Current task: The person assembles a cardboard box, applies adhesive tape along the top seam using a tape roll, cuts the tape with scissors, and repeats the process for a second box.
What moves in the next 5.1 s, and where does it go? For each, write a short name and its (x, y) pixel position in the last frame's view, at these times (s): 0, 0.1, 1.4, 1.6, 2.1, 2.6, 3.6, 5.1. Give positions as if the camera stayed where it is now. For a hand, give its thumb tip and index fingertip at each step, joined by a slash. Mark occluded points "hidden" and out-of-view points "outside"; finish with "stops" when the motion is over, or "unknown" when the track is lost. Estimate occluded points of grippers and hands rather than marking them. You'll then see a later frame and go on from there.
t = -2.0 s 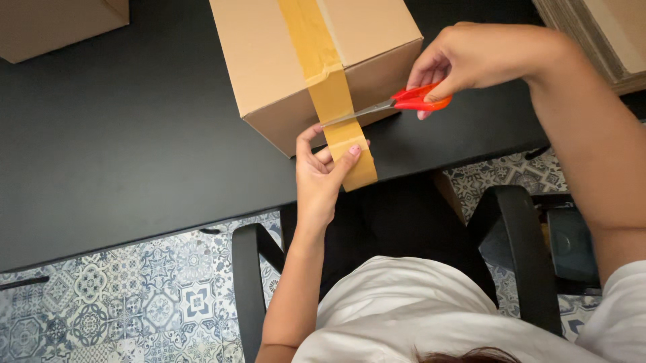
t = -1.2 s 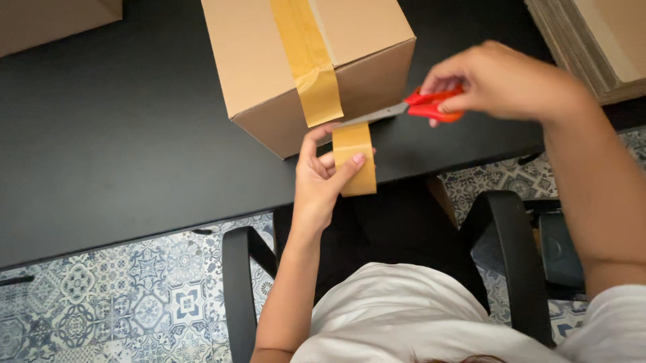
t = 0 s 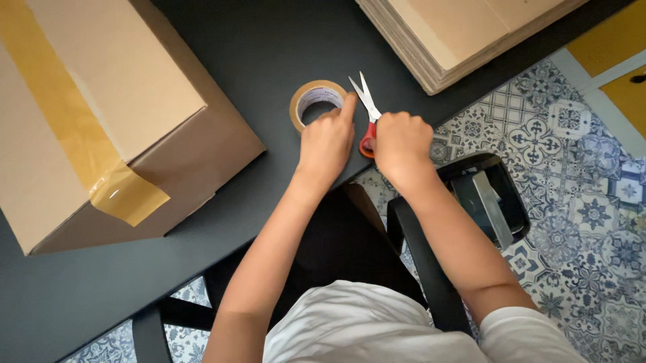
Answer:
brown cardboard box: (106, 126) (106, 126) (106, 126) (106, 126) (106, 126) (106, 126) (106, 126) (80, 129)
red-handled scissors: (374, 119) (373, 118) (350, 130) stops
left hand: (349, 129)/(351, 96) (349, 131)/(351, 97) (108, 214)/(105, 212) (117, 210)/(125, 212) (140, 196)/(147, 199) (132, 193)/(140, 203) (106, 176)/(76, 162) (57, 189)/(38, 155)
right hand: (373, 141)/(392, 133) (374, 142)/(390, 133) (130, 185)/(143, 169) (135, 181)/(147, 178) (151, 181)/(175, 185) (162, 176)/(201, 177) (111, 175)/(98, 134) (107, 155)/(113, 137)

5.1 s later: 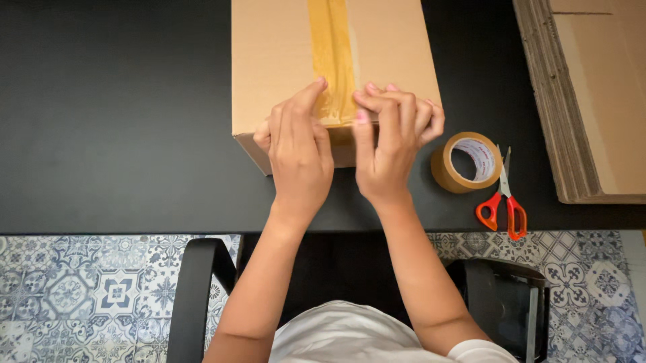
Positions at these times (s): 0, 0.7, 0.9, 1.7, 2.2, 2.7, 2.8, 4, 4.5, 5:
brown cardboard box: (333, 76) (283, 72) (266, 74) (287, 97) (317, 102) (340, 113) (344, 118) (318, 89) (319, 88) (318, 97)
left hand: (305, 116)/(321, 83) (263, 122)/(225, 88) (194, 141)/(169, 118) (397, 237)/(380, 193) (293, 207)/(299, 170) (276, 5)/outside (254, 14)/outside (253, 52)/(204, 33) (205, 95)/(168, 32) (215, 104)/(180, 74)
right hand: (353, 112)/(357, 98) (422, 139)/(424, 122) (371, 129)/(362, 102) (373, 161)/(370, 126) (455, 99)/(447, 96) (485, 105)/(506, 64) (488, 106)/(508, 65) (430, 127)/(462, 65) (449, 114)/(492, 49) (440, 117)/(465, 66)

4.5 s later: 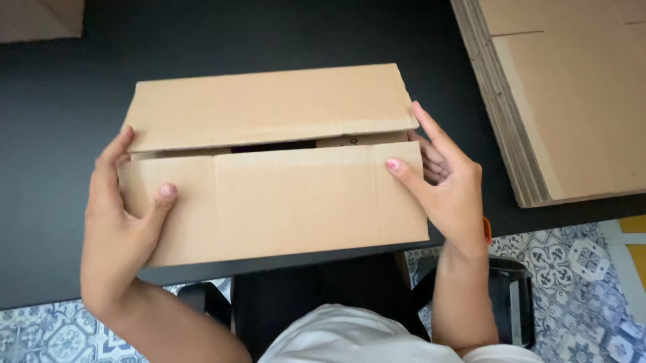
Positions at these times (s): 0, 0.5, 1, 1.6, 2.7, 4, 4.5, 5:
roll of tan packing tape: hidden hidden hidden hidden (431, 179) (344, 121) (324, 127) (314, 132)
left hand: (174, 182)/(133, 131) (185, 184)/(150, 158) (192, 180)/(158, 157) (370, 266)/(345, 139) unknown
right hand: (391, 167)/(420, 108) (385, 169)/(400, 123) (385, 161)/(403, 123) (384, 160)/(401, 125) (446, 191)/(435, 218) (357, 111)/(376, 102) (326, 117)/(339, 113) (333, 104)/(325, 133)

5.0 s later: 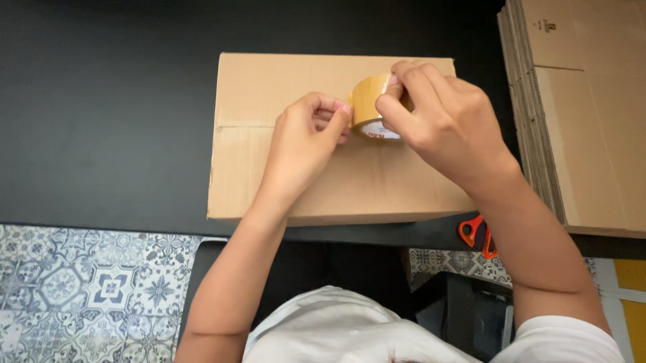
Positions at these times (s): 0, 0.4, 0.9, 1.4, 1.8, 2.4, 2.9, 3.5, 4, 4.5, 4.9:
roll of tan packing tape: (384, 105) (383, 103) (352, 113) (311, 114) (303, 115) (303, 116) (304, 116) (358, 107) (530, 118) (517, 129) (513, 134)
left hand: (348, 105)/(351, 111) (336, 99)/(338, 109) (216, 94)/(219, 101) (173, 120)/(179, 130) (193, 130)/(199, 137) (215, 141)/(215, 143) (187, 148)/(175, 113) (269, 168)/(214, 62) (270, 165)/(221, 55) (269, 160)/(227, 55) (269, 161)/(229, 58)
right hand: (417, 77)/(404, 101) (416, 117)/(406, 70) (392, 120)/(342, 73) (350, 119)/(289, 82) (344, 117)/(282, 82) (344, 120)/(285, 85) (343, 117)/(284, 80) (395, 115)/(349, 65) (563, 119)/(543, 73) (522, 116)/(521, 91) (521, 124)/(513, 96)

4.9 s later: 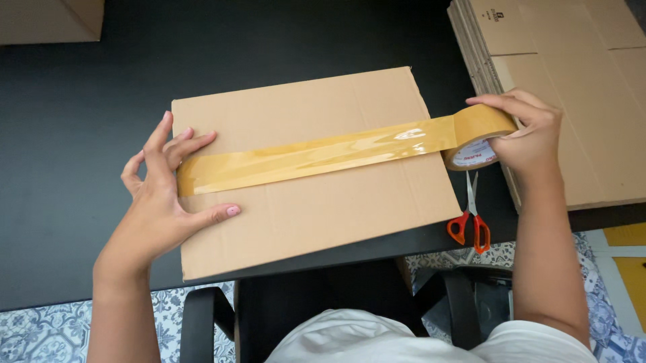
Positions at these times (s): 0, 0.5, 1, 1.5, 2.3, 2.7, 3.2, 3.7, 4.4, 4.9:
brown cardboard box: (308, 169) (303, 154) (293, 123) (312, 95) (299, 120) (299, 126) (291, 125) stops
roll of tan packing tape: (479, 136) (454, 156) (405, 224) (348, 225) (313, 214) (314, 214) (315, 209) (326, 210) (315, 221) (314, 230)
red-handled scissors: (471, 212) (471, 212) (471, 212) (471, 212) (471, 212) (471, 212) (471, 212) (466, 211) (418, 183) (366, 178)
left hand: (238, 211)/(176, 114) (225, 190)/(170, 97) (387, 193)/(343, 104) (330, 211)/(374, 183) (318, 221)/(324, 218) (318, 212)/(318, 209) (320, 211)/(278, 206) (336, 206)/(301, 194) (316, 210)/(298, 189) (316, 215)/(300, 198)
right hand: (486, 125)/(472, 100) (465, 158)/(448, 136) (415, 230)/(431, 190) (333, 245)/(354, 206) (334, 193)/(330, 165) (346, 193)/(339, 165) (473, 228)/(482, 220) (461, 230)/(491, 222) (448, 219)/(426, 171) (394, 196)/(381, 176)

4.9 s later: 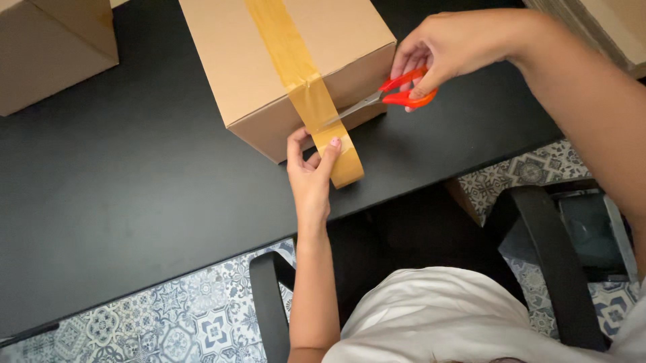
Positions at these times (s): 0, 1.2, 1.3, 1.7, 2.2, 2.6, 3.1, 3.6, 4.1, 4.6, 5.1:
roll of tan packing tape: (339, 158) (341, 164) (343, 166) (367, 173) (419, 124) (427, 118) (430, 113) stops
red-handled scissors: (383, 95) (380, 101) (381, 104) (425, 111) (494, 94) (482, 103) (488, 101) (475, 107) stops
left hand: (335, 141)/(317, 132) (336, 142)/(324, 139) (337, 146)/(324, 139) (371, 148)/(363, 146) (454, 118)/(453, 110) (462, 120)/(459, 106) (476, 114)/(494, 66) (284, 164)/(277, 151) (308, 125)/(308, 129) stops
right hand: (413, 96)/(396, 82) (411, 100)/(393, 92) (410, 106)/(392, 97) (452, 127)/(439, 111) (493, 117)/(510, 115) (484, 125)/(505, 118) (493, 112)/(504, 105) (374, 103)/(362, 97) (322, 121)/(325, 123) (321, 115)/(326, 119) (320, 114)/(325, 122)

